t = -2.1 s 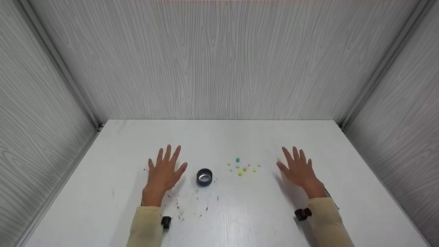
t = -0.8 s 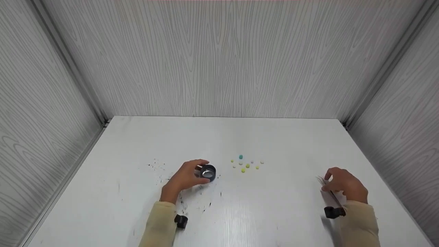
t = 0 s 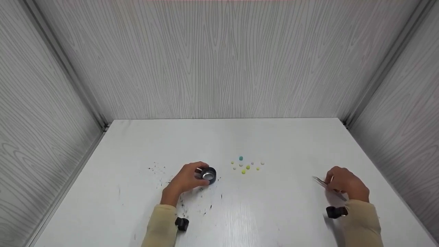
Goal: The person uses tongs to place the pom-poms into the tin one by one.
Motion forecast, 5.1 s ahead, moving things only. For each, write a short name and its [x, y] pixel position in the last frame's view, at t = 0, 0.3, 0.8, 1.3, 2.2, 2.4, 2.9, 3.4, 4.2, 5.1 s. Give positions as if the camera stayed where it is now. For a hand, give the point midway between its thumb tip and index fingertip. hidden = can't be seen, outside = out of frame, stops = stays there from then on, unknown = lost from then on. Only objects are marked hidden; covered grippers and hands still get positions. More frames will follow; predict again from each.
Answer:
metal tweezers: [329, 186] [324, 181] [306, 168] [298, 166] [283, 163] [282, 162] stops
right hand: [325, 183] [319, 177] [301, 166] [290, 163] [275, 159] stops

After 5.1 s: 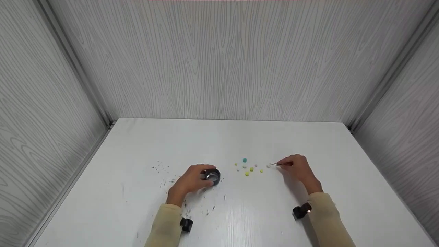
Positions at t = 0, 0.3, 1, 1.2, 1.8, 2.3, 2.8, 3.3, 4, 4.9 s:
metal tweezers: [284, 164] [284, 162] [276, 163] [275, 163] [267, 164] [260, 164] [253, 165] [248, 166] [238, 168] [231, 172]
cream pom-pom: [268, 166] [268, 163] [260, 165] [258, 165] [251, 165] [244, 166] [238, 168] [232, 168] [223, 171] [215, 175]
right hand: [278, 161] [276, 160] [269, 160] [267, 160] [259, 161] [252, 161] [245, 163] [240, 163] [231, 165] [222, 169]

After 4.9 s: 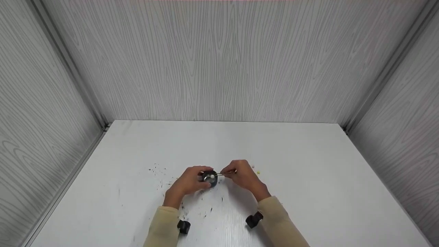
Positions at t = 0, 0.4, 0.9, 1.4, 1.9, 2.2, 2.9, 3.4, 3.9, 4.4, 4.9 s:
metal tweezers: [228, 173] [227, 173] [233, 169] [249, 163] [256, 164] [257, 167] [259, 169] [259, 171] [260, 171] [256, 168] [251, 169]
right hand: [219, 170] [219, 170] [225, 166] [241, 160] [248, 161] [251, 164] [252, 167] [252, 169] [253, 168] [250, 166] [245, 166]

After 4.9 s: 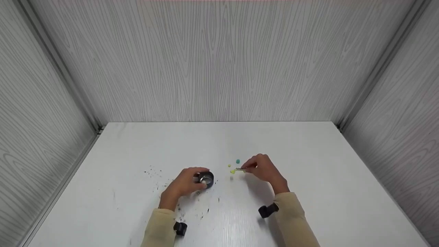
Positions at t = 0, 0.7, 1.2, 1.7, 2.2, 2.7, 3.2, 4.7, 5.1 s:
metal tweezers: [247, 168] [245, 169] [235, 170] [227, 171] [221, 172] [219, 172] [223, 172] [250, 164] [250, 164]
yellow pom-pom: [233, 172] [231, 173] [222, 175] [213, 176] [207, 177] stops
right hand: [241, 166] [239, 167] [229, 168] [220, 168] [214, 169] [212, 170] [218, 168] [244, 161] [244, 162]

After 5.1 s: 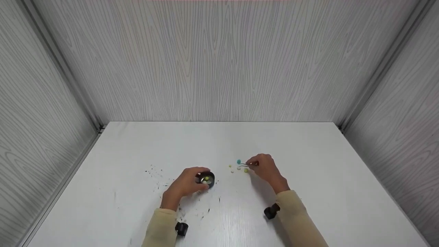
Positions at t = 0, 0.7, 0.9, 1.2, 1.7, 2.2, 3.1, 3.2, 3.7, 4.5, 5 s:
metal tweezers: [251, 164] [252, 165] [252, 165] [251, 165] [252, 165] [250, 165] [239, 167] [238, 168] [230, 170] [219, 174] [221, 174]
white pom-pom: [239, 168] [239, 168] [239, 168] [239, 168] [239, 168] [236, 167] [225, 170] [223, 170] [215, 173] [205, 178] [203, 179]
right hand: [245, 162] [246, 162] [246, 162] [246, 162] [246, 162] [244, 162] [233, 165] [231, 165] [224, 166] [213, 170] [216, 170]

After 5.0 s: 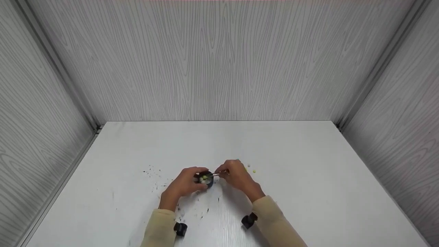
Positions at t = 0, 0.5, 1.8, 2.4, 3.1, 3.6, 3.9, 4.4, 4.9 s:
metal tweezers: [220, 174] [238, 164] [249, 160] [250, 160] [250, 161] [246, 162] [244, 163] [235, 165] [228, 168]
turquoise pom-pom: [237, 161] [237, 161] [237, 161] [239, 162] [238, 161] [233, 163] [230, 165] [222, 169] [214, 172]
right hand: [215, 170] [231, 161] [244, 157] [246, 157] [247, 158] [243, 159] [240, 161] [232, 163] [225, 165]

